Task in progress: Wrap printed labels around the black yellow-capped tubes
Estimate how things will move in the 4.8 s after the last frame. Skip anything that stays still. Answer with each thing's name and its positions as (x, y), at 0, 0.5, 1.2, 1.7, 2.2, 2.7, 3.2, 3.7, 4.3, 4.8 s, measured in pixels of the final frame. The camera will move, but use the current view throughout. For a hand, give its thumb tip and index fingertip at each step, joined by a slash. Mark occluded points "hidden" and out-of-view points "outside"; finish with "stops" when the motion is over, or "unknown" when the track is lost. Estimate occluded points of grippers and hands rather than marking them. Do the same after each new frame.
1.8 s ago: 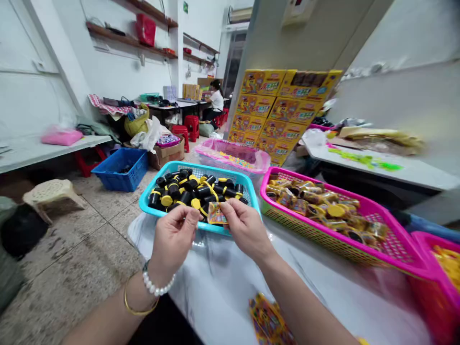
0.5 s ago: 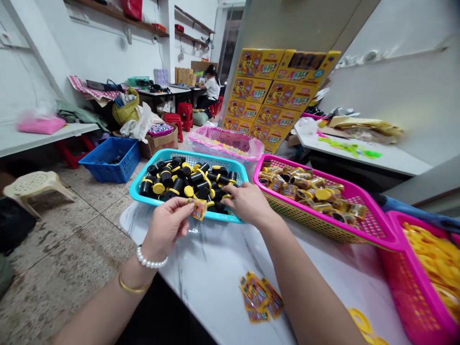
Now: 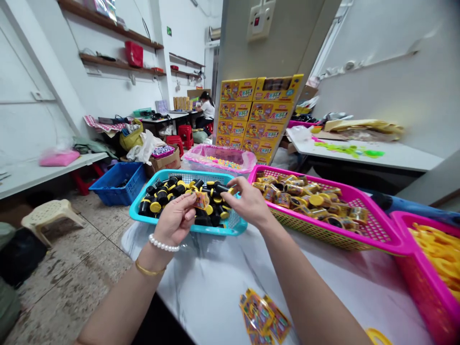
yellow printed label sleeve: (201, 199) (207, 188) (207, 193) (207, 199) (216, 192) (223, 205) hidden hidden hidden hidden
black yellow-capped tube: hidden (221, 189) (219, 197) (211, 198) (217, 192) (224, 205) hidden hidden hidden hidden
black yellow-capped tube: hidden hidden hidden hidden hidden hidden hidden hidden (204, 216) (234, 217)
left hand: (200, 194)/(193, 198) (202, 186)/(203, 187) (205, 185)/(204, 191) (218, 196)/(217, 194) (216, 189)/(217, 193) (220, 193)/(220, 199) (211, 190)/(211, 194) (206, 213)/(210, 212) (249, 297)/(250, 305) (211, 215)/(213, 215)
right hand: (224, 193)/(225, 187) (220, 192)/(221, 186) (215, 199)/(220, 194) (215, 204)/(209, 193) (222, 197)/(224, 191) (225, 203)/(222, 196) (253, 188)/(255, 183) (211, 214)/(207, 212) (208, 216)/(207, 208) (218, 197)/(224, 209)

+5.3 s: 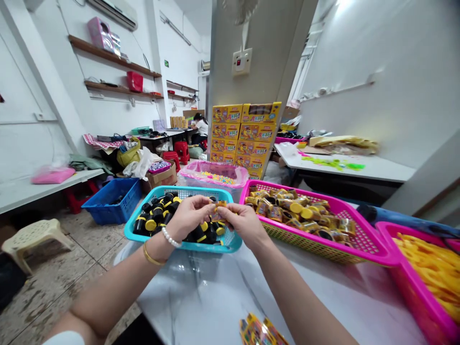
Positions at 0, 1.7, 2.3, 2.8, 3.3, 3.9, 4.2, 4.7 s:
yellow printed label sleeve: (220, 206) (203, 206) (215, 202) (214, 204) (221, 199) (217, 212) (214, 211) (218, 215)
black yellow-capped tube: (228, 220) (226, 220) (238, 193) (225, 205) (232, 201) (220, 211) (217, 211) (219, 214)
left hand: (220, 205)/(214, 205) (203, 204)/(198, 209) (215, 198)/(211, 202) (214, 201)/(212, 204) (212, 199)/(209, 195) (218, 205)/(221, 209) (220, 207)/(219, 210) (224, 218)/(225, 210)
right hand: (216, 206)/(223, 220) (220, 211)/(212, 210) (241, 197)/(239, 188) (224, 208)/(225, 199) (226, 208)/(229, 193) (222, 215)/(224, 205) (222, 215)/(222, 207) (219, 209)/(225, 215)

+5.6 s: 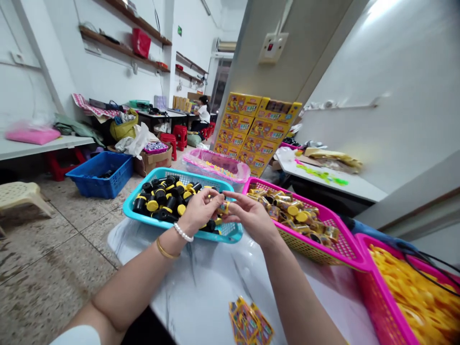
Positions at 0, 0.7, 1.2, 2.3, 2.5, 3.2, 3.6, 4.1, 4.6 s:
yellow printed label sleeve: (223, 206) (217, 206) (245, 195) hidden hidden hidden hidden hidden hidden
black yellow-capped tube: (224, 206) (218, 207) (244, 194) hidden hidden hidden hidden hidden hidden
yellow printed label sleeve: hidden hidden hidden (211, 227) (219, 219) (206, 220) (198, 221) (180, 209) (211, 180)
left hand: (229, 192)/(222, 199) (223, 182)/(216, 206) (228, 189)/(223, 199) (205, 217)/(211, 219) (199, 214)/(202, 209) (198, 224)/(202, 225) (191, 222)/(197, 216) (184, 208)/(178, 214) (213, 176)/(209, 178)
right hand: (224, 203)/(220, 197) (220, 209)/(220, 203) (247, 193)/(249, 183) (212, 213)/(210, 229) (210, 209)/(213, 222) (207, 203)/(210, 231) (201, 210)/(205, 232) (211, 205)/(207, 212) (214, 210)/(210, 210)

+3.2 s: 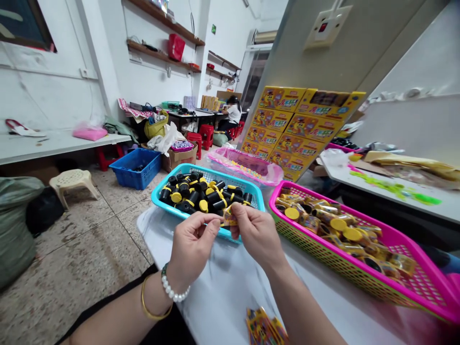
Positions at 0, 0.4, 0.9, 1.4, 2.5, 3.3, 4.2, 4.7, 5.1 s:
yellow printed label sleeve: (229, 218) (220, 218) (202, 203) (237, 179) (230, 179) (235, 183) (238, 190) (237, 194) (241, 193)
black yellow-capped tube: hidden hidden hidden hidden (246, 184) (247, 185) (241, 191) (240, 194) (242, 194)
left hand: (220, 220)/(225, 223) (213, 217)/(220, 213) (207, 203)/(201, 208) (239, 175)/(235, 176) (233, 176)/(225, 178) (233, 175)/(229, 183) (241, 181)/(241, 188) (241, 179)/(239, 189) (244, 180)/(243, 189)
right hand: (231, 200)/(232, 231) (225, 208)/(227, 231) (235, 205)/(230, 212) (237, 211)/(233, 210) (248, 183)/(244, 179) (243, 185)/(245, 181) (244, 194)/(247, 188) (242, 200)/(239, 188) (248, 197)/(249, 191)

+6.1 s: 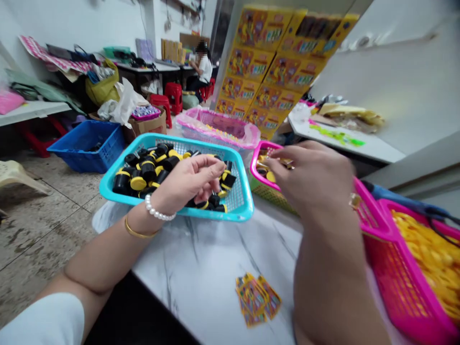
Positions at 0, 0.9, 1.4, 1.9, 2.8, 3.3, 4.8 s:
yellow printed label sleeve: hidden hidden (245, 279) (172, 204) (180, 197) (164, 210) (191, 175)
black yellow-capped tube: hidden hidden hidden hidden hidden (186, 201) (212, 174)
left hand: (235, 163)/(227, 172) (255, 278)/(254, 261) (243, 276)/(237, 273) (175, 210)/(163, 189) (162, 206)/(161, 208) (162, 210)/(159, 209) (184, 166)/(182, 173)
right hand: (262, 162)/(264, 161) (215, 182)/(210, 172) (215, 175)/(216, 172) unknown

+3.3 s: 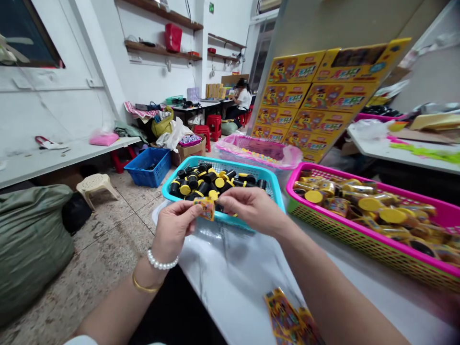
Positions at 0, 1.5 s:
yellow printed label sleeve: (205, 208) (226, 185)
black yellow-capped tube: (221, 205) (242, 185)
left hand: (205, 205)/(201, 207) (221, 178)/(220, 183)
right hand: (222, 200)/(222, 210) (236, 190)/(241, 185)

